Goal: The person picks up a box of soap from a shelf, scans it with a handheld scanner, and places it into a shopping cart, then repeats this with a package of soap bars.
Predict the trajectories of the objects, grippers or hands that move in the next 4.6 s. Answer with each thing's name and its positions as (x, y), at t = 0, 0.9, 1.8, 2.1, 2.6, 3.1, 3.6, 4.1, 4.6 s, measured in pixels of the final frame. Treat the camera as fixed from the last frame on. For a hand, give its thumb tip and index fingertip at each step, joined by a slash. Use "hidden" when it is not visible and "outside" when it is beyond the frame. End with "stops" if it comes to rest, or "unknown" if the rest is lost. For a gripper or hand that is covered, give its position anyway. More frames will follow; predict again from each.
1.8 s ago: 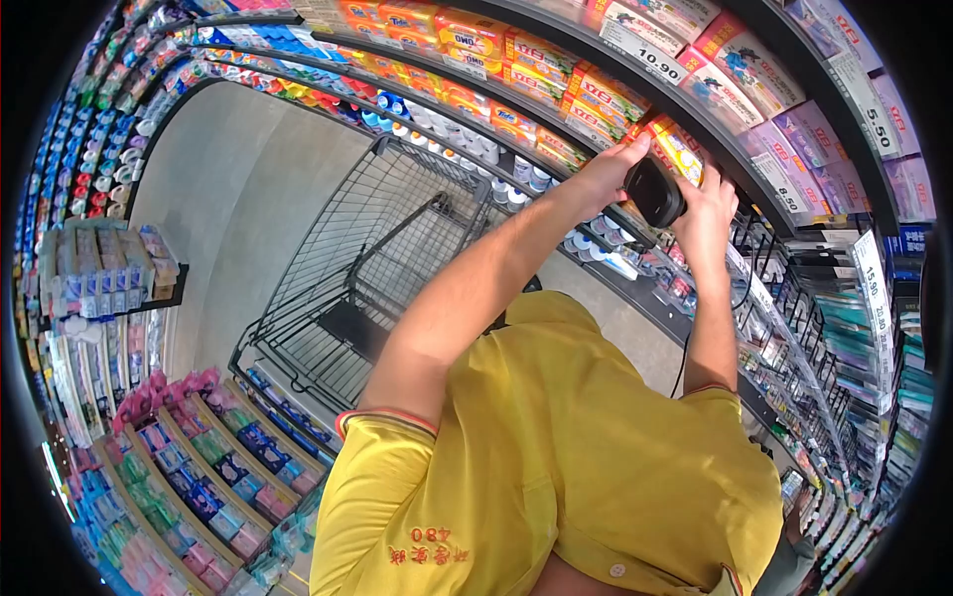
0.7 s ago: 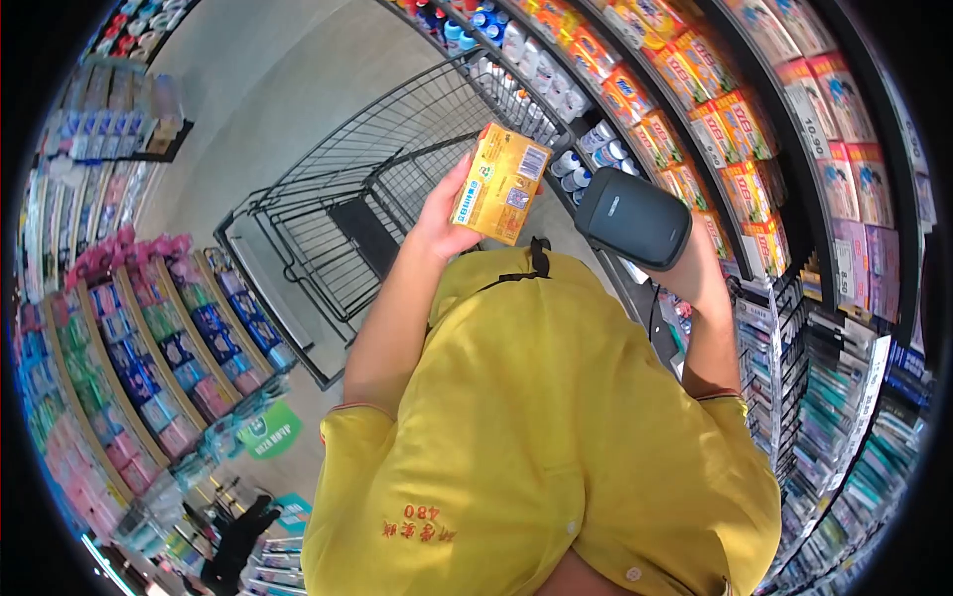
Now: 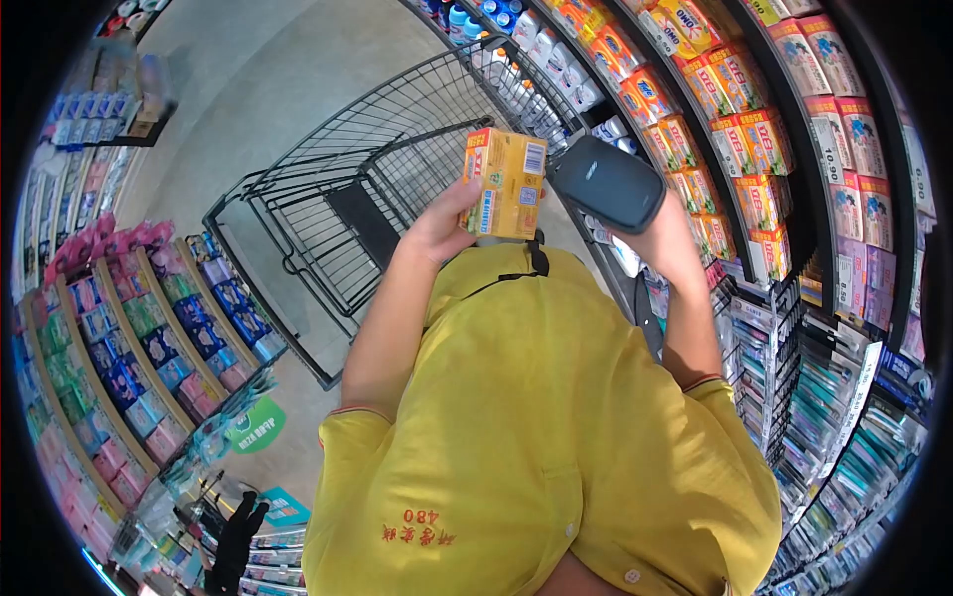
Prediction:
black handheld barcode scanner: (608, 183) (566, 138) (472, 145) (460, 154) (468, 158) (486, 140) (538, 117) (730, 184) (773, 205)
orange-yellow Liby soap pack: (503, 183) (535, 156) (421, 171) (398, 182) (375, 163) stops
left hand: (473, 176)/(518, 161) (542, 178)/(517, 144) (432, 174)/(421, 178) (410, 184)/(401, 190) (380, 169)/(361, 175) (410, 194)/(406, 195) (464, 225)/(458, 221) (657, 117)/(659, 112) (752, 133)/(749, 113)
right hand: (605, 212)/(609, 183) (557, 139)/(546, 148) (465, 144)/(461, 152) (453, 155)/(452, 161) (463, 158)/(461, 165) (485, 138)/(476, 148) (535, 129)/(526, 128) (713, 176)/(736, 150) (749, 197)/(787, 182)

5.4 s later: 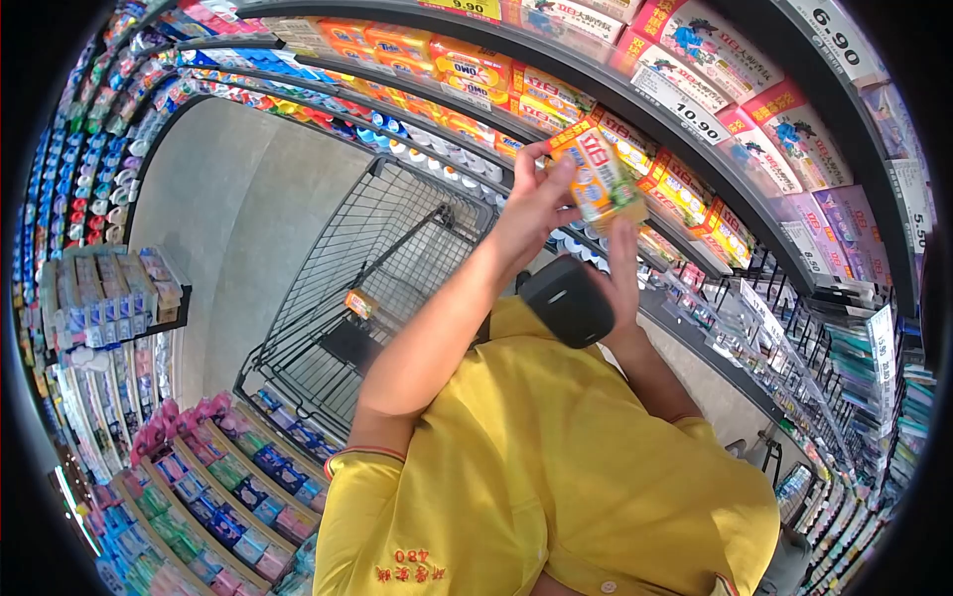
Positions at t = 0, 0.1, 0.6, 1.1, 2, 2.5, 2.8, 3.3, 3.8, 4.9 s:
black handheld barcode scanner: (567, 301) (538, 316) (541, 241) (466, 213) (449, 230) (466, 262) (460, 266) (466, 261) (467, 219) (411, 259)
orange-yellow Liby soap pack: (597, 176) (574, 182) (450, 243) (420, 290) (416, 290) (383, 281) (382, 281) (389, 282) (407, 289) (395, 303)
left hand: (567, 161)/(559, 148) (537, 161)/(545, 146) (401, 223)/(458, 210) (376, 269)/(423, 238) (414, 299)/(398, 252) (380, 285)/(357, 253) (380, 285)/(353, 251) (387, 288)/(364, 255) (399, 300)/(389, 258) (398, 309)/(396, 299)
right hand: (576, 272)/(592, 236) (553, 288)/(549, 260) (519, 257)/(515, 230) (458, 266)/(449, 220) (443, 257)/(447, 245) (471, 294)/(466, 253) (464, 299)/(459, 255) (473, 300)/(471, 265) (450, 246)/(452, 226) (402, 275)/(407, 273)

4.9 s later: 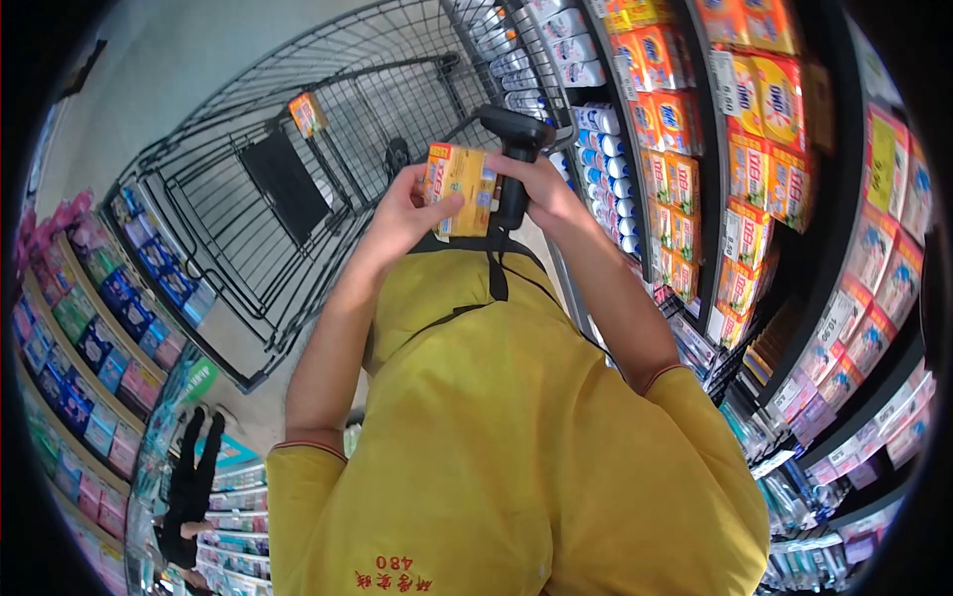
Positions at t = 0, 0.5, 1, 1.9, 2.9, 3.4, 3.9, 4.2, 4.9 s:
black handheld barcode scanner: (517, 146) (427, 141) (410, 150) (411, 140) (493, 156) (627, 185) (766, 272) (787, 275) (777, 257)
orange-yellow Liby soap pack: (460, 189) (384, 172) (364, 166) (321, 139) (330, 136) stops
black wire shopping cart: (328, 164) (328, 164) (328, 164) (328, 164) (328, 164) (353, 130) (529, 159) stops
left hand: (460, 201)/(446, 175) (397, 185)/(368, 169) (382, 181)/(355, 174) (336, 146)/(309, 157) (403, 232)/(399, 218) (402, 227)/(399, 212) (725, 196)/(748, 168) (781, 199)/(796, 154) (781, 194)/(790, 144)
right hand: (491, 157)/(493, 157) (409, 151)/(408, 151) (395, 154)/(395, 157) (401, 142)/(397, 149) (480, 176)/(486, 167) (606, 210)/(608, 191) (748, 255)/(773, 251) (768, 261)/(779, 259) (762, 244)/(786, 242)

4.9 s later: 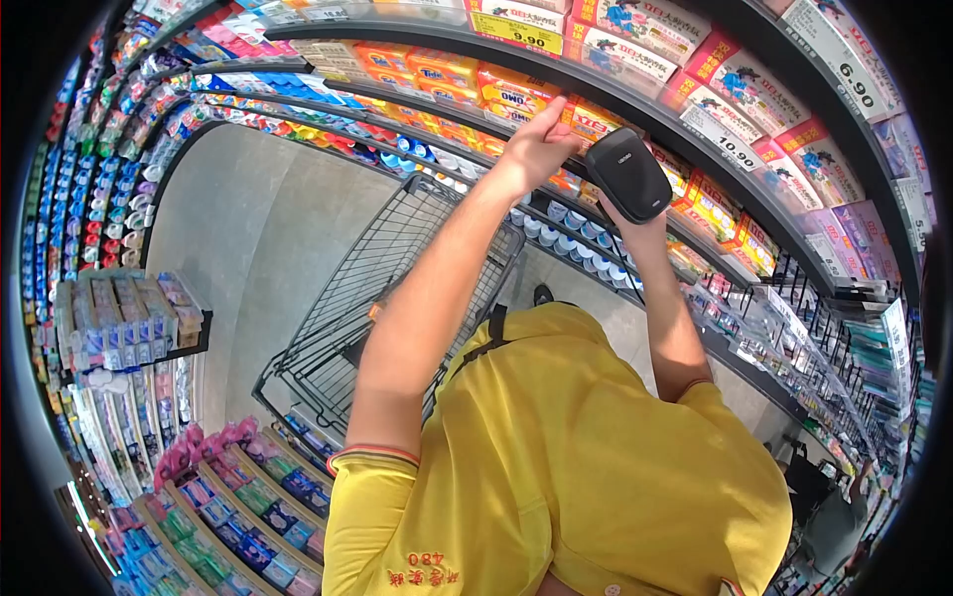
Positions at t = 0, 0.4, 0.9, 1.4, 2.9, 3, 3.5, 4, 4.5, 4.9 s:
black handheld barcode scanner: (628, 176) (610, 235) (495, 351) (503, 206) (504, 290) (508, 291) (483, 243) (447, 264) (420, 292) (416, 308)
orange-yellow Liby soap pack: (599, 125) (600, 142) (481, 217) (451, 290) (429, 308) (427, 310) (435, 312) (429, 318) (404, 336) (399, 343)
left hand: (575, 140)/(554, 99) (571, 160)/(555, 129) (428, 202)/(499, 184) (425, 290)/(436, 243) (425, 314)/(408, 270) (424, 316)/(409, 270) (427, 315)/(415, 282) (435, 324)/(415, 295) (407, 337)/(409, 322) (415, 340)/(409, 337)
right hand: (599, 187)/(622, 157) (579, 238)/(629, 181) (508, 330)/(486, 306) (486, 240)/(483, 219) (514, 317)/(506, 276) (519, 318)/(513, 280) (477, 273)/(478, 262) (439, 285)/(449, 277) (415, 307)/(424, 304) (411, 322)/(418, 319)

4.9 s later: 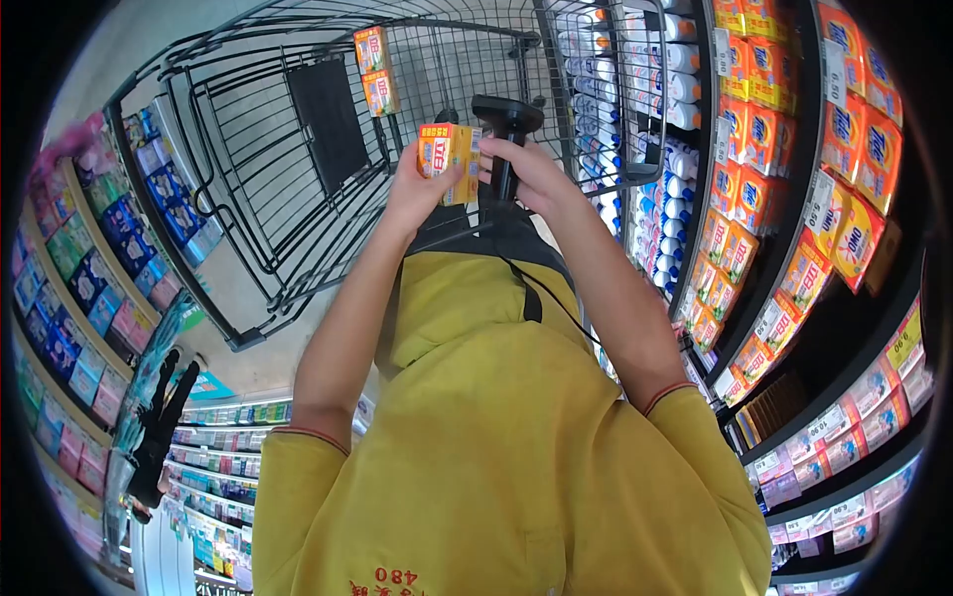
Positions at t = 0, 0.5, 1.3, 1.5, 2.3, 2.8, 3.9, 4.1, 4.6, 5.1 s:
black handheld barcode scanner: (506, 128) (481, 134) (446, 120) (445, 121) (485, 112) (602, 177) (713, 186) (758, 233) (798, 302) (833, 313)
orange-yellow Liby soap pack: (448, 161) (432, 145) (403, 124) (399, 129) (392, 114) (429, 100) stops
black wire shopping cart: (380, 127) (380, 127) (380, 127) (380, 127) (380, 127) (393, 102) (438, 35) (439, 29) (615, 67) (615, 67)
left hand: (462, 167)/(441, 142) (451, 167)/(426, 152) (426, 157)/(392, 154) (418, 157)/(382, 155) (408, 139)/(376, 139) (417, 186)/(410, 174) (422, 154)/(431, 146) (422, 135)/(419, 133) (593, 101)/(599, 65) (862, 253)/(872, 228)
right hand: (485, 142)/(486, 137) (461, 140)/(458, 141) (429, 124)/(426, 130) (429, 126)/(428, 132) (470, 118)/(467, 122) (585, 194)/(590, 189) (693, 213)/(695, 185) (739, 253)/(745, 217) (790, 291)/(808, 290) (828, 300)/(841, 299)

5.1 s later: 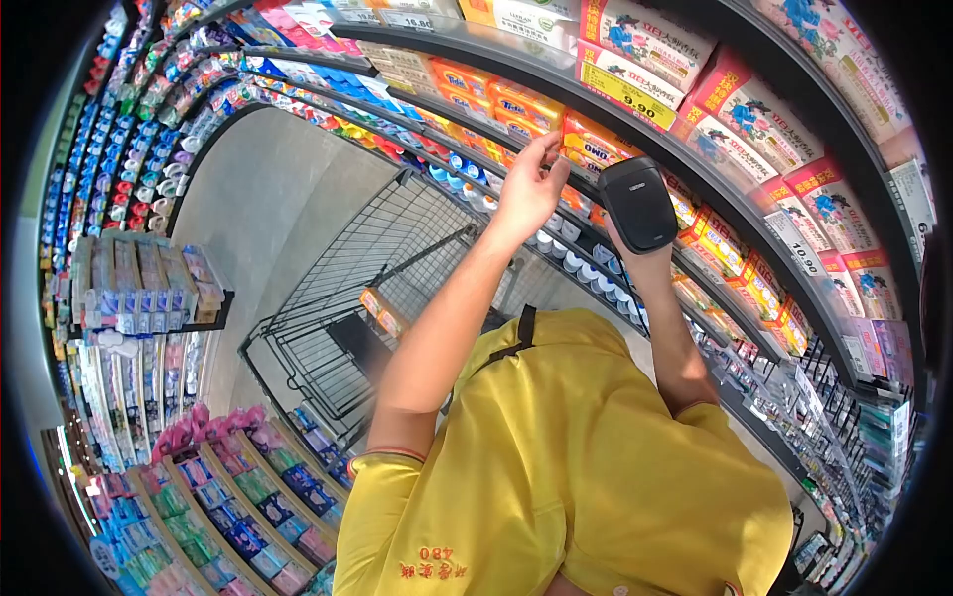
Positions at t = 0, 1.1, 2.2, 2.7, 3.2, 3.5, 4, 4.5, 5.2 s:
black handheld barcode scanner: (637, 204) (559, 334) (586, 244) (574, 260) (569, 285) (569, 289) (571, 263) (521, 258) (415, 248)
yellow OMO soap pack: (596, 148) (546, 207) (520, 288) (493, 274) (478, 258) (469, 256) (472, 272) (479, 299) (406, 285)
left hand: (567, 162)/(559, 136) (534, 198)/(545, 175) (485, 311)/(509, 279) (467, 282)/(489, 251) (437, 265)/(463, 235) (430, 263)/(456, 239) (436, 275)/(457, 251) (464, 307)/(466, 283) (395, 304)/(390, 286)
right hand: (609, 214)/(622, 191) (570, 318)/(569, 292) (558, 283)/(557, 252) (559, 295)/(557, 256) (566, 311)/(566, 282) (567, 316)/(561, 279) (558, 290)/(557, 289) (512, 268)/(505, 265) (407, 262)/(413, 258)

